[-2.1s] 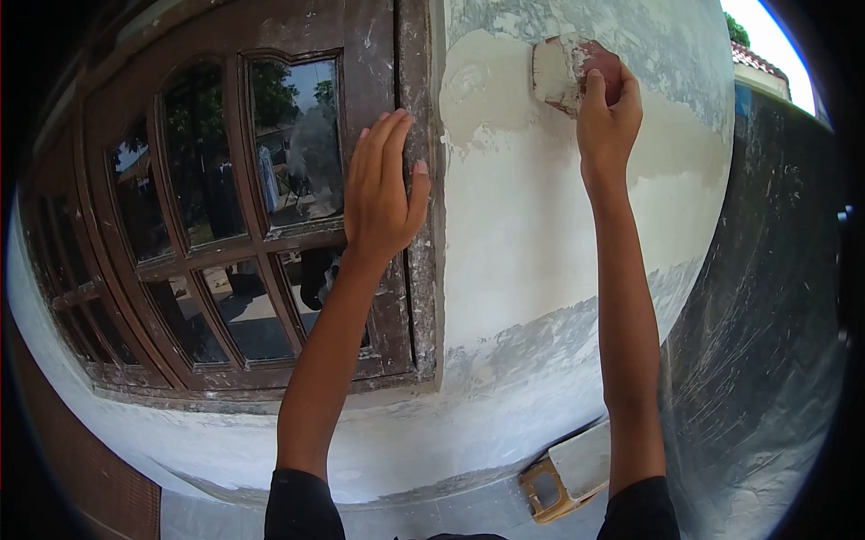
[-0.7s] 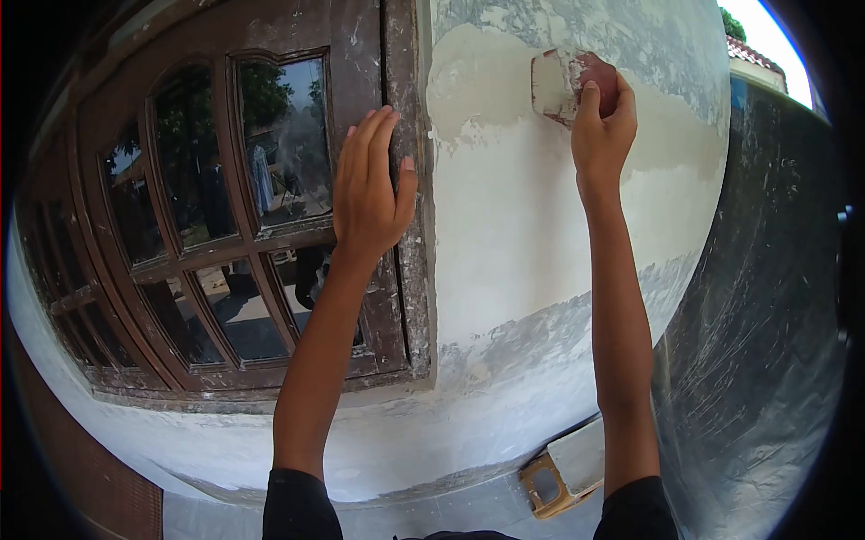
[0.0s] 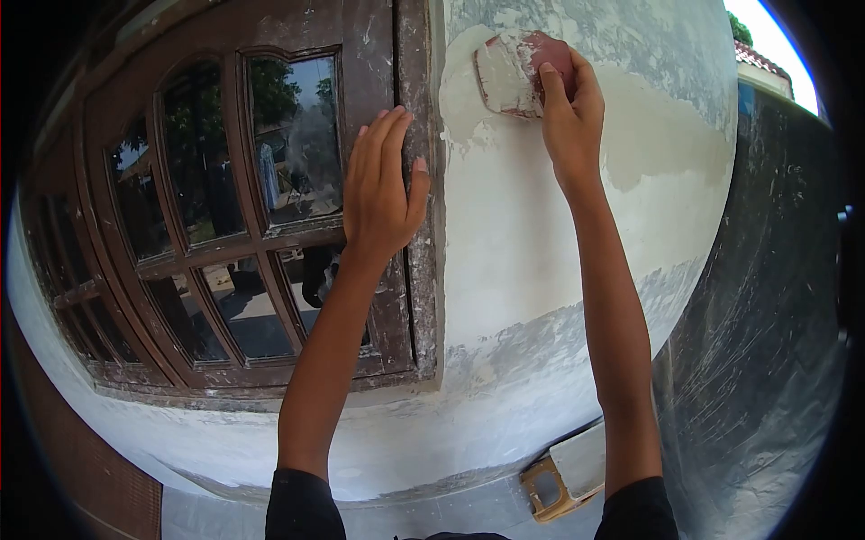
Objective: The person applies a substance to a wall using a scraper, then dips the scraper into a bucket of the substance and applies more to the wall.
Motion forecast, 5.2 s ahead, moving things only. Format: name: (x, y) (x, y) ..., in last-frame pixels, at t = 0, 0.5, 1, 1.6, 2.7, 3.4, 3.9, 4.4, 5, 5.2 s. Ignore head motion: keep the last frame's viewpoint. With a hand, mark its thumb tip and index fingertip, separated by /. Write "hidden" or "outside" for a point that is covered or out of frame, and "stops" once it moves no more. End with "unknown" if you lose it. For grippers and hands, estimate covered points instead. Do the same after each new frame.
red plastic scraper: (523, 74) (495, 97) (539, 92) (547, 98) (609, 108) (622, 112) (654, 147) (620, 118) (642, 234) (637, 280)
right hand: (537, 67)/(544, 47) (520, 90)/(530, 60) (559, 89)/(571, 69) (569, 91)/(576, 73) (622, 107)/(626, 98) (642, 117)/(641, 106) (667, 150)/(668, 146) (635, 120)/(640, 107) (660, 236)/(657, 227) (654, 280)/(649, 271)

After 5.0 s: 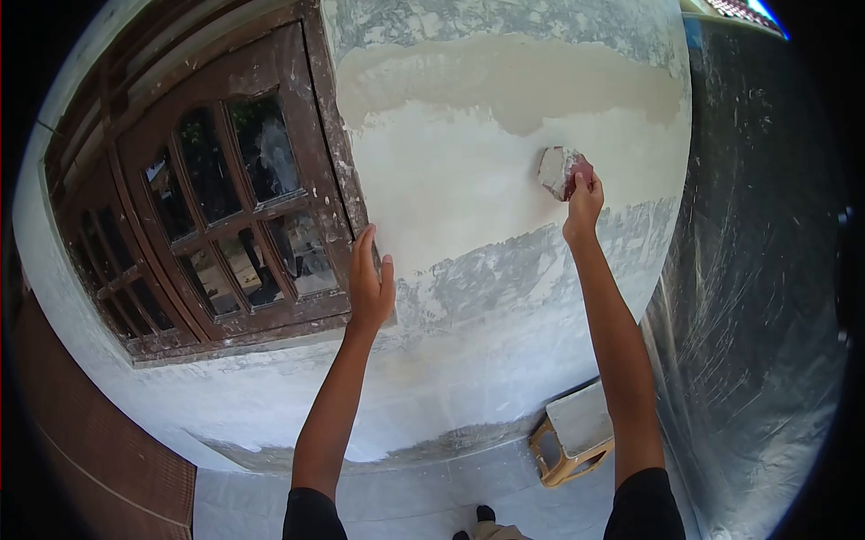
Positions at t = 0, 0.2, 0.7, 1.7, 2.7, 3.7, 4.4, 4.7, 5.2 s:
red plastic scraper: (564, 173) (572, 217) (611, 325) (613, 411) (611, 424) (619, 420) (622, 416) (625, 418) (620, 403)
left hand: (386, 254)/(371, 225) (422, 279)/(411, 252) (552, 334)/(547, 317) (563, 454)/(557, 448) (564, 458)/(557, 452) unknown
right hand: (579, 171)/(582, 165) (588, 215)/(586, 208) (622, 320)/(618, 313) (618, 409)/(615, 403) (617, 420)/(612, 420) (622, 416)/(616, 416) (626, 411)/(617, 411) (625, 409)/(619, 408) (624, 396)/(620, 395)

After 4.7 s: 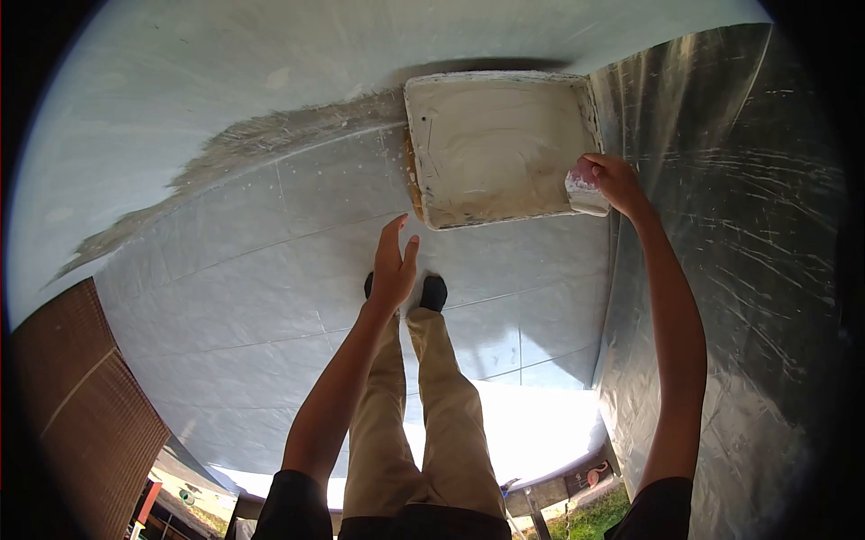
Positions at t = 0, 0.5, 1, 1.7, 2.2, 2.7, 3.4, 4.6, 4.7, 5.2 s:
red plastic scraper: (587, 188) (598, 167) hidden hidden hidden hidden hidden hidden hidden hidden
right hand: (594, 170)/(582, 159) (618, 158)/(606, 146) unknown

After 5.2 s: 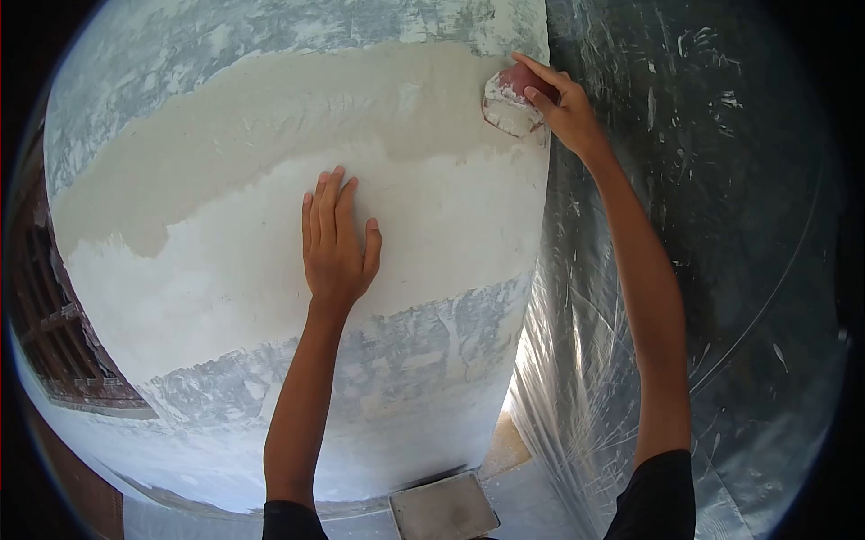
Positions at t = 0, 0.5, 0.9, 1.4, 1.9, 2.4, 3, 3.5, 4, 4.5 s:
red plastic scraper: (519, 99) (527, 85) (523, 97) (533, 90) (549, 76) (541, 77) (525, 83) (518, 81) (541, 86) (526, 104)
right hand: (530, 86)/(521, 47) (534, 84)/(522, 48) (534, 86)/(532, 50) (538, 89)/(540, 57) (563, 72)/(573, 38) (551, 76)/(550, 42) (537, 75)/(538, 41) (528, 73)/(527, 41) (553, 79)/(560, 48) (540, 91)/(534, 57)

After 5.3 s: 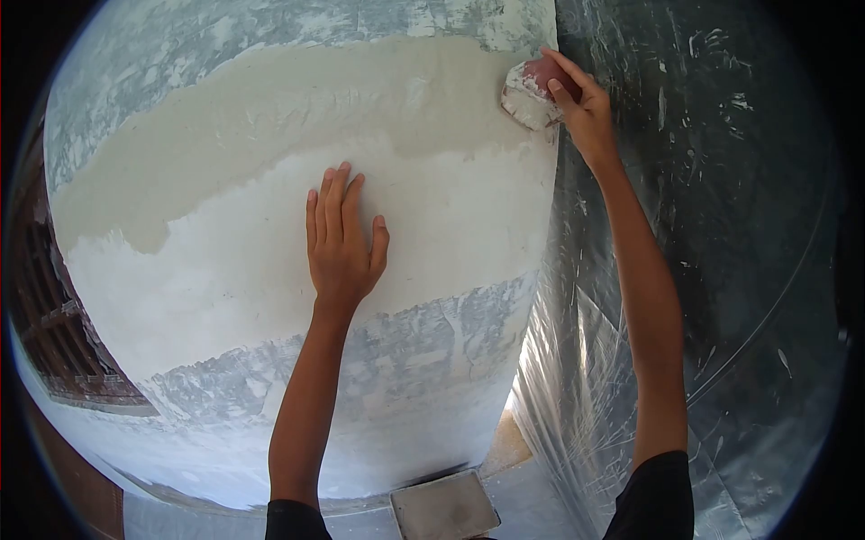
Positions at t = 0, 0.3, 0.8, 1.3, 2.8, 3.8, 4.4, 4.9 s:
red plastic scraper: (538, 92) (545, 79) (526, 84) (527, 74) (554, 82) (535, 92) (530, 82) (536, 77)
right hand: (553, 80)/(551, 46) (562, 68)/(568, 35) (538, 73)/(532, 46) (536, 59)/(532, 37) (567, 73)/(568, 47) (546, 75)/(541, 48) (540, 64)/(533, 43) (547, 62)/(542, 42)

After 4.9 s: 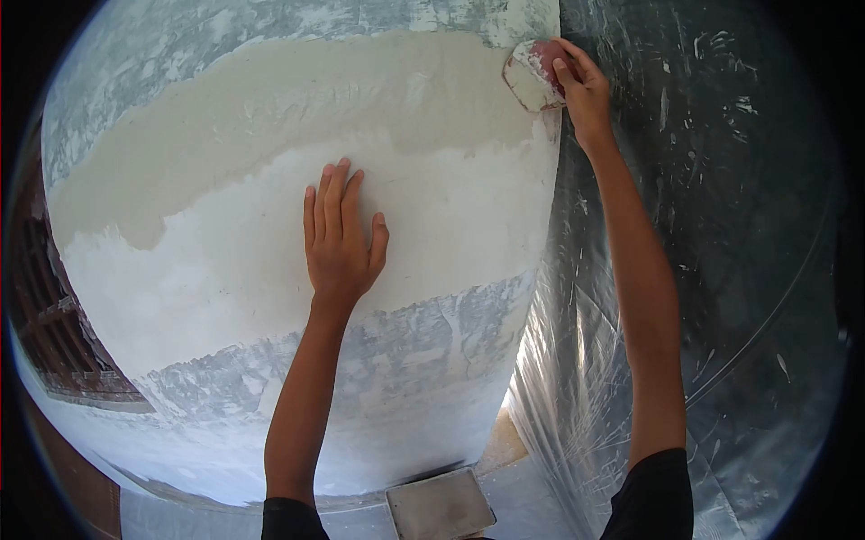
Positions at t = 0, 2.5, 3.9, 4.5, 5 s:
red plastic scraper: (538, 76) (554, 72) (544, 98) (561, 97) (545, 99)
right hand: (549, 61)/(545, 40) (563, 60)/(560, 42) (565, 83)/(561, 67) (581, 86)/(584, 71) (571, 85)/(573, 71)

